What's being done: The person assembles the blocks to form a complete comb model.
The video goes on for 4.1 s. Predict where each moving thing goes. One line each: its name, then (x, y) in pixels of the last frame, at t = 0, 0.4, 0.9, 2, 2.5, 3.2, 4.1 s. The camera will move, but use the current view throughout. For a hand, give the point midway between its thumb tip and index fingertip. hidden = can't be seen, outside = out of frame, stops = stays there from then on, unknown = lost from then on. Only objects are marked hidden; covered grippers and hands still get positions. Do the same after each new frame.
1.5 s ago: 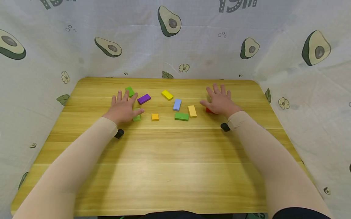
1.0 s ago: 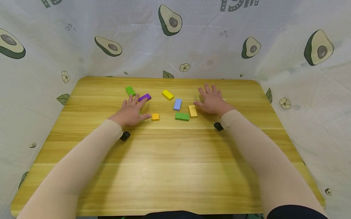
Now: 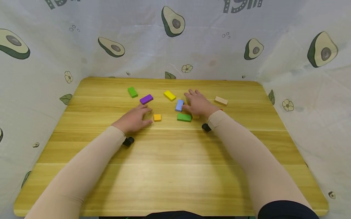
left hand: (159, 116) (150, 114) (143, 114) stops
right hand: (189, 100) (186, 103) (184, 100) (176, 98) (176, 99) (177, 93) (178, 93)

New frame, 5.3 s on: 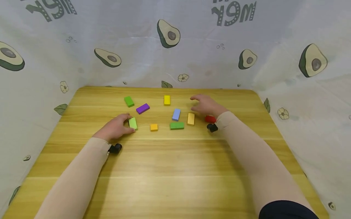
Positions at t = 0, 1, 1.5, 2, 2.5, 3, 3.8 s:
pale green rectangular block: (133, 123) (133, 123) (131, 122) (141, 114) (159, 112) (165, 112) (168, 111)
left hand: (139, 124) (139, 124) (138, 124) (147, 115) (165, 113) (171, 113) (174, 112)
right hand: (197, 104) (228, 111) stops

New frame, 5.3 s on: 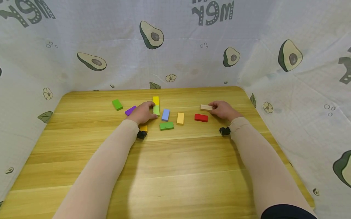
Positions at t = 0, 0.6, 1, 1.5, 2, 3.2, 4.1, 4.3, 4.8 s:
purple rectangular block: (131, 111) (131, 111) (131, 111) (131, 111) (131, 110) (135, 112) (151, 119) (153, 120) (155, 122)
left hand: (162, 111) (152, 114) (146, 118) (143, 119) (136, 113) (141, 112) (155, 120) (158, 121) (159, 124)

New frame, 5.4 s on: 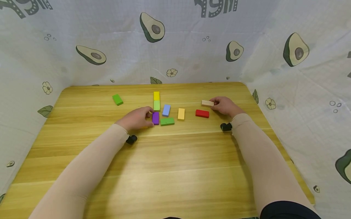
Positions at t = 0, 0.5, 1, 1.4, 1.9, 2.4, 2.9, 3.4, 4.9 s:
left hand: (160, 119) (161, 118) (162, 117) (162, 117) (159, 117) (150, 121) (148, 126) (148, 127) (152, 129)

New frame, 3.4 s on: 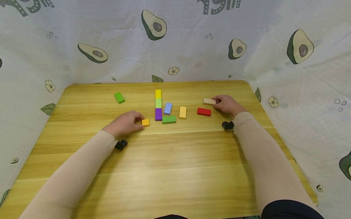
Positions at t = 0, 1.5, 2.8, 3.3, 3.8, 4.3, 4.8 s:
small orange square block: (145, 122) (149, 126) (157, 123) stops
left hand: (150, 125) (153, 127) (160, 126) stops

